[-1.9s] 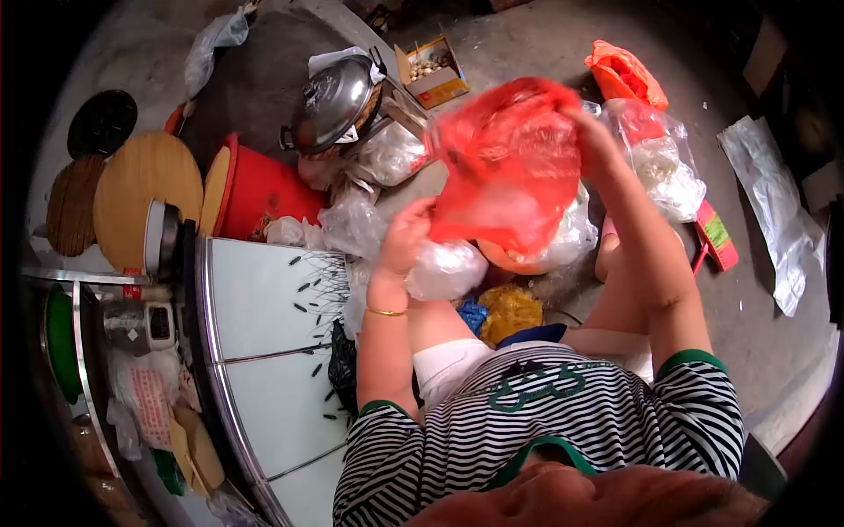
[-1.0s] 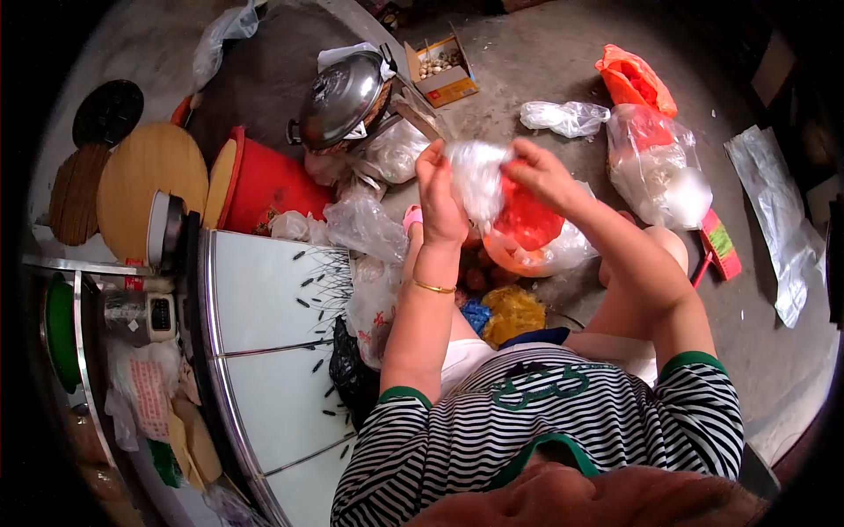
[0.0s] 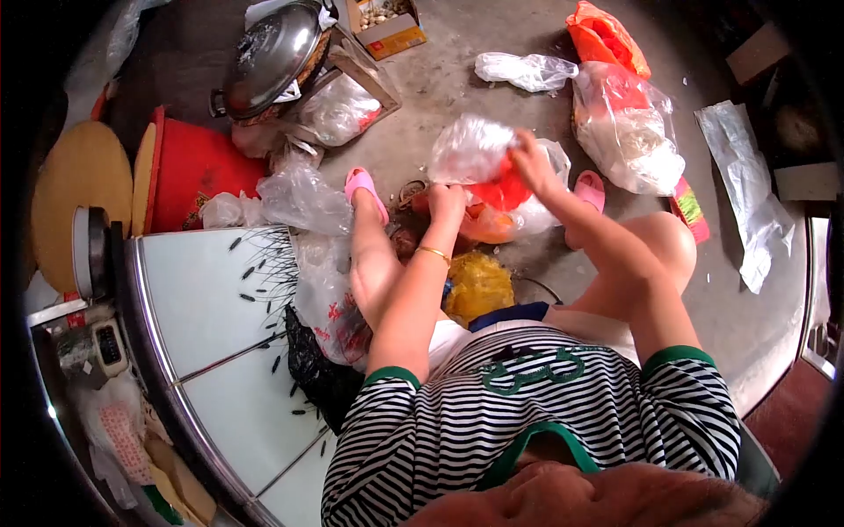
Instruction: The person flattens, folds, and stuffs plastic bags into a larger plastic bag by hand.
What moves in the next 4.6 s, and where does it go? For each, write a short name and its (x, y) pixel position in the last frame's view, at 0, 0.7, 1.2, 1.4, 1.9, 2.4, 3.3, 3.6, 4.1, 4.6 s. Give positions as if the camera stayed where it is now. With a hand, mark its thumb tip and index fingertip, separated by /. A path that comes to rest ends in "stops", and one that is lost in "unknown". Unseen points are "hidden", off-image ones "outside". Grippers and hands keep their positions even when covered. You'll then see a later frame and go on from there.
red plastic bag: (501, 188) (478, 195) (487, 199) stops
stuffed white plastic bag with green print: (521, 208) (507, 180) (507, 179) (503, 175) (498, 173) (508, 198) stops
translucent white plastic bag: (525, 71) (525, 71) (525, 71) (525, 71) (502, 68) (459, 64) (432, 104) (482, 112) (480, 95) (445, 106)
left hand: (459, 178)/(453, 179) (491, 192)/(497, 185) (476, 188)/(477, 181) (471, 184)/(465, 188) (440, 162)/(437, 172) (459, 84)/(429, 55) (364, 137)/(366, 127) (437, 122)/(433, 104) (312, 123)/(322, 121) (375, 119)/(380, 93)
right hand: (509, 152)/(511, 135) (478, 220)/(479, 215) (501, 170)/(493, 173) (493, 84)/(485, 83) (508, 75)/(503, 68) (478, 63)/(465, 44) (555, 112)/(557, 66) (523, 111)/(512, 95) (617, 58)/(608, 63) (530, 116)/(523, 62)

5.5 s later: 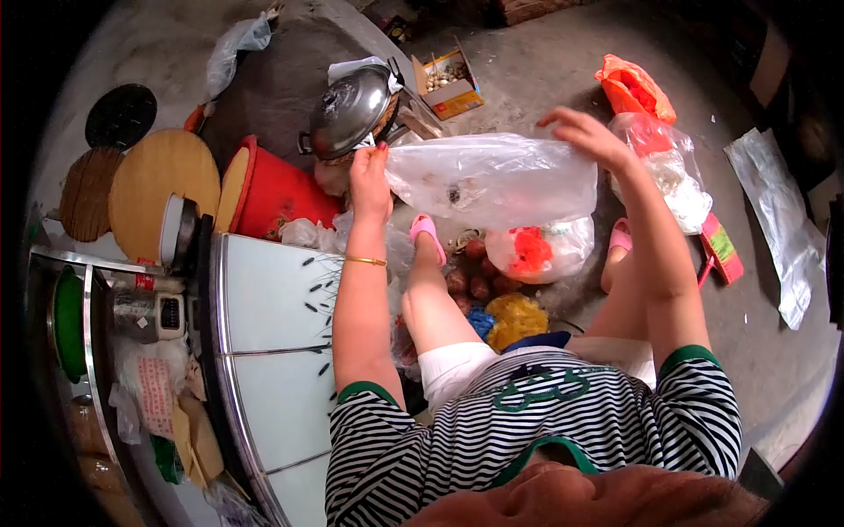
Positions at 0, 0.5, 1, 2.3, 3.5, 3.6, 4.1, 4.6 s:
red plastic bag: (529, 250) (529, 250) (529, 250) (525, 239) (532, 239) (532, 244) (536, 236) (525, 219)
stuffed white plastic bag with green print: (541, 248) (541, 248) (541, 248) (537, 231) (549, 227) (547, 234) (537, 231) (530, 227)
translucent white plastic bag: (491, 179) (501, 170) (460, 140) (353, 325) (362, 311) stops
left hand: (382, 145)/(388, 153) (414, 155)/(409, 152) (350, 120)/(367, 113) (322, 384)/(316, 379) (511, 227)/(517, 216) (524, 244)/(532, 232) (508, 229)/(511, 219) (509, 218)/(518, 213)
right hand: (554, 136)/(546, 126) (585, 105)/(583, 102) (561, 139)/(544, 124) (518, 224)/(512, 193) (520, 254)/(518, 239) (518, 253)/(517, 238) (533, 197)/(539, 183) (543, 204)/(544, 200)

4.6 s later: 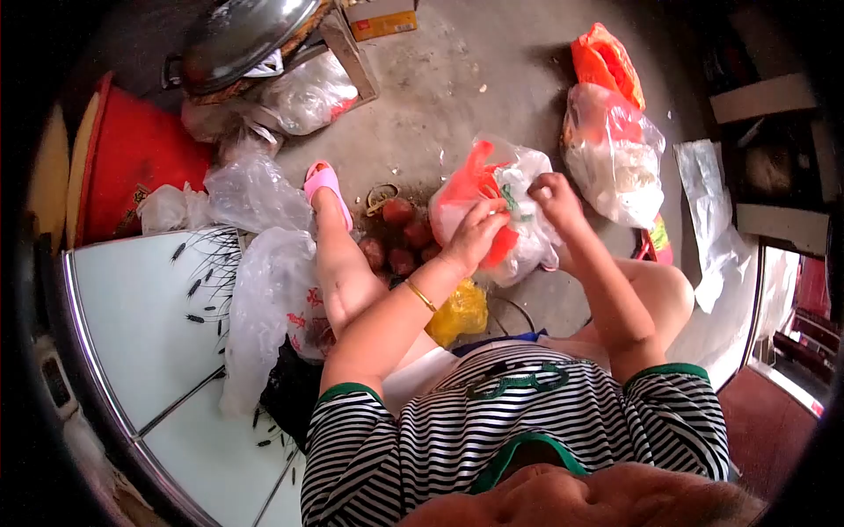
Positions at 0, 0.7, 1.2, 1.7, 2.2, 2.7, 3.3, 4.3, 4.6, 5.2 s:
red plastic bag: (480, 191) (373, 138) (367, 96) (292, 57) (262, 101) (264, 105) (285, 75) hidden hidden hidden
stuffed white plastic bag with green print: (496, 208) (427, 170) (381, 144) (310, 70) (297, 95) (299, 91) (306, 89) (309, 80) (302, 79) (309, 85)
left hand: (502, 215)/(508, 205) (455, 141)/(463, 145) (450, 118)/(449, 123) (337, 123)/(329, 104) (329, 127)/(312, 110) (315, 113)/(296, 98) (313, 82)/(305, 76) (297, 91)/(291, 88) (296, 95)/(283, 92) (293, 104)/(282, 87)
right hand: (533, 193)/(533, 187) (520, 204)/(510, 121) (427, 141)/(406, 102) (333, 92)/(330, 84) (288, 99)/(283, 95) (323, 111)/(315, 92) (317, 86)/(318, 71) (325, 109)/(313, 86) (320, 99)/(307, 73) (394, 132)/(375, 121)

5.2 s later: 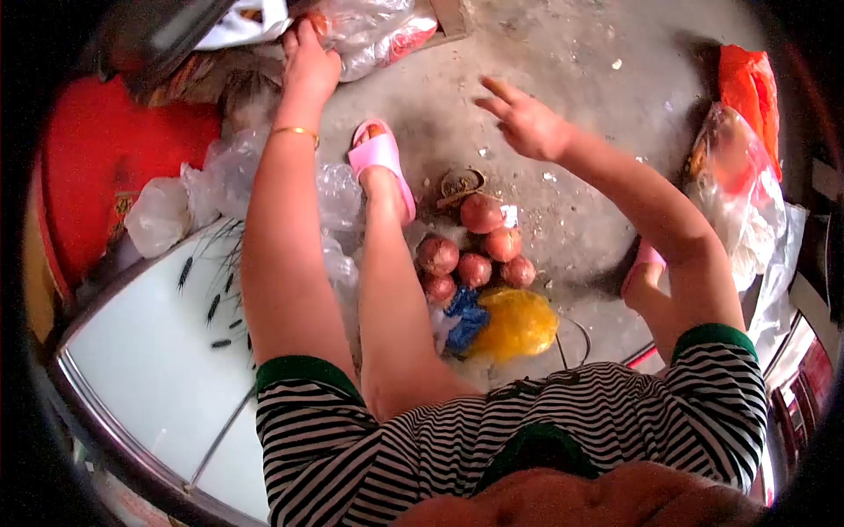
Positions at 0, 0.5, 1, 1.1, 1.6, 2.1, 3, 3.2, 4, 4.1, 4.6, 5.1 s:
stuffed white plastic bag with green print: (359, 20) (340, 18) stops
translucent white plastic bag: (287, 321) (287, 321) (287, 321) (281, 329) (266, 309) stops
black plastic bag: (367, 410) (367, 410) (367, 410) (367, 410) (367, 410) (331, 465) outside outside (667, 482) (666, 422) (658, 425) (603, 406)
left hand: (330, 50)/(310, 23) (294, 412)/(261, 397) (306, 408)/(271, 395) (287, 394)/(266, 380) (387, 442)/(352, 432) (289, 477)/(280, 471) outside (323, 522)/(305, 524) (464, 394)/(466, 376) (455, 411)/(458, 395) (516, 490)/(517, 450) (408, 414)/(416, 416)
right hand: (506, 123)/(478, 98) (623, 342)/(611, 324) (621, 391)/(613, 371) (623, 387)/(614, 369) (602, 388)/(594, 372) (607, 396)/(595, 378) outside unknown

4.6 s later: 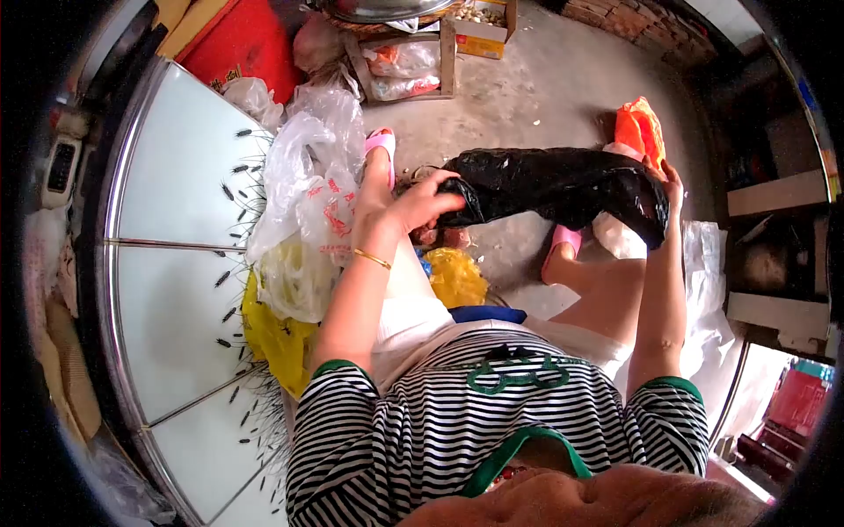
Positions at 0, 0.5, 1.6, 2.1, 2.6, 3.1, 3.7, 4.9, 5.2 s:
black plastic bag: (554, 187) (516, 193) (544, 191) (516, 195) (522, 200) (503, 182) (400, 185) (427, 173) (456, 169)
large clear plastic bag: (330, 116) (330, 116) (330, 116) (330, 116) (330, 116) (330, 116) (330, 116) (371, 93) (509, 82)
left hand: (461, 205)/(459, 184) (399, 150)/(404, 151) (458, 209)/(459, 211) (428, 152)/(431, 148) (437, 168)/(435, 178) (445, 165)/(449, 179) (438, 157)/(456, 155) (475, 180)/(472, 178) (462, 167)/(460, 160)
right hand: (660, 160)/(643, 157) (608, 229)/(607, 211) (630, 185)/(619, 172) (607, 224)/(597, 215) (633, 206)/(618, 203) (573, 142)/(574, 128) (339, 121)/(346, 110) (414, 68)/(406, 69) (584, 80)/(575, 73)

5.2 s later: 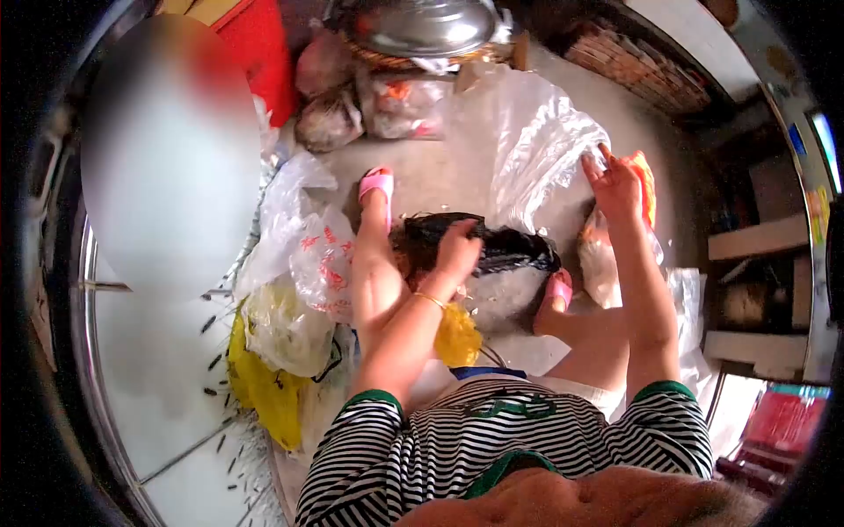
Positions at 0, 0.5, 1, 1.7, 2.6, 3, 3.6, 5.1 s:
black plastic bag: (485, 245) (600, 273) stops
large clear plastic bag: (534, 145) (619, 178) (633, 203) (585, 243) (583, 243) (569, 239) (570, 257) (530, 265)
left hand: (478, 232)/(476, 223) (470, 220)/(440, 185) (592, 250)/(590, 208) (558, 185)/(557, 188) (607, 238)/(609, 224) (599, 213)/(604, 198) (596, 263)/(589, 246) (441, 221)/(430, 196)
right hand: (614, 158)/(604, 146) (666, 227)/(663, 208) (668, 246)/(664, 215) (671, 237)/(676, 231) (600, 291)/(628, 226) (594, 278)/(584, 258) (598, 291)/(611, 235) (533, 267)/(531, 250)

